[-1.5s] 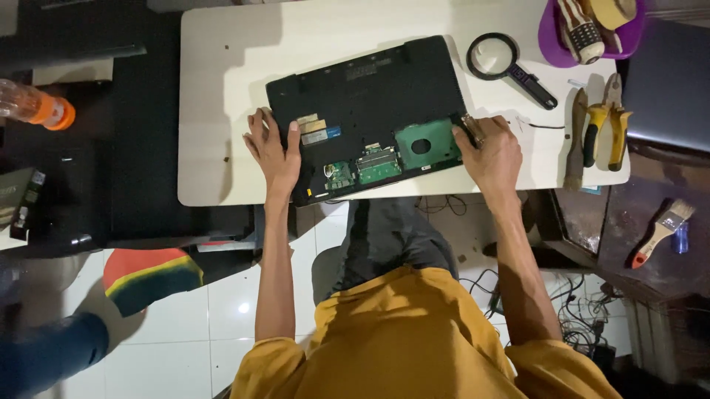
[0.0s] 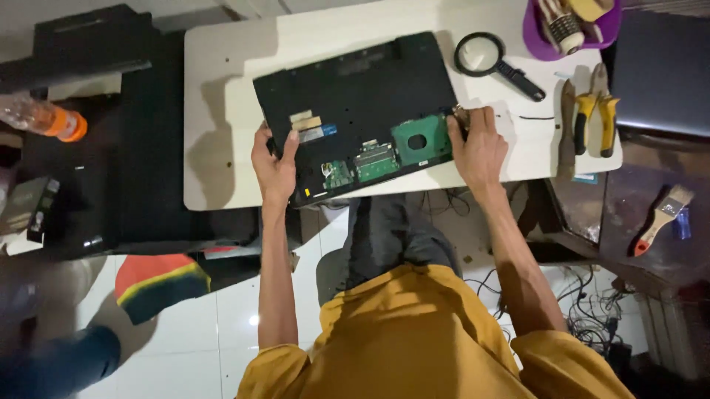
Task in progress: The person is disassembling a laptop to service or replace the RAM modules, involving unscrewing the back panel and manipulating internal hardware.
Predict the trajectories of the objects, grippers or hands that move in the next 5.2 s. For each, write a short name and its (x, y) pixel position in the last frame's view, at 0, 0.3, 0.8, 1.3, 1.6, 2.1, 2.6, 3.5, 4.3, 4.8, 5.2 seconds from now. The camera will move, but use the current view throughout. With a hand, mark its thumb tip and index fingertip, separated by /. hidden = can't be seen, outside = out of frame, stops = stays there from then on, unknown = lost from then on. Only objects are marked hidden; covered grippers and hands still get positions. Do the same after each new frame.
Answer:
black laptop with exposed circuit board: (359, 117) (360, 103) (367, 98) (363, 110) (366, 113) (371, 119) stops
small clear-handled screwdriver: (461, 117) (465, 115) (468, 114) (462, 118) (462, 123) (465, 125) (474, 127) (510, 131) (539, 108) (512, 104) (538, 95)
black magnifying glass: (496, 63) (496, 63) (496, 63) (496, 63) (496, 63) (496, 63) (496, 63) (496, 63) (499, 68) (479, 64) (475, 61)
left hand: (294, 128)/(281, 130) (282, 125)/(282, 133) (291, 132)/(289, 133) (284, 123)/(289, 138) (290, 129)/(292, 136) (291, 126)/(297, 135) (294, 136)/(293, 142) (296, 131)/(290, 136) (290, 137)/(287, 145) (289, 137)/(284, 141) (287, 137)/(281, 137)
right hand: (450, 120)/(466, 118) (453, 116)/(467, 117) (457, 116)/(469, 110) (449, 119)/(461, 111) (448, 124)/(464, 115) (451, 127)/(467, 116) (461, 126)/(475, 114) (502, 130)/(507, 121) (534, 105)/(544, 90) (498, 110)/(512, 101) (532, 96)/(534, 86)

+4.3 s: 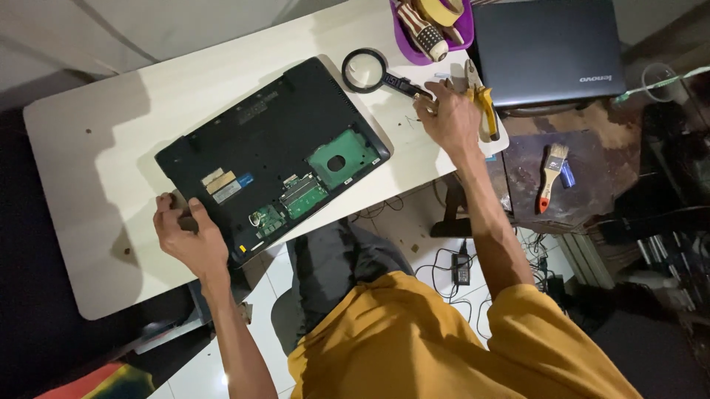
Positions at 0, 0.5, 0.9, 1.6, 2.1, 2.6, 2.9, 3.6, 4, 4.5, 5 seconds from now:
small clear-handled screwdriver: (426, 104) (403, 106) (422, 93) (408, 84) (420, 91) (367, 143) (313, 208) (310, 217) (323, 174) (316, 176) (296, 187)
black magnifying glass: (382, 76) (363, 78) stops
left hand: (191, 199)/(190, 208) (190, 200)/(185, 206) (186, 201)/(180, 203) (198, 207)/(192, 210) (199, 205)/(188, 202) (202, 198)/(205, 199) (293, 222)/(297, 223) (295, 220)/(298, 218) (272, 216)/(281, 218) (274, 213)/(284, 214) (265, 225)/(268, 221)
right hand: (421, 103)/(425, 88) (393, 115)/(402, 104) (417, 96)/(416, 87) (406, 86)/(410, 81) (418, 91)/(426, 82) (346, 148)/(362, 159) (305, 216)/(302, 215) (305, 221)/(290, 221) (321, 168)/(292, 172) (309, 179)/(303, 164) (288, 194)/(286, 181)

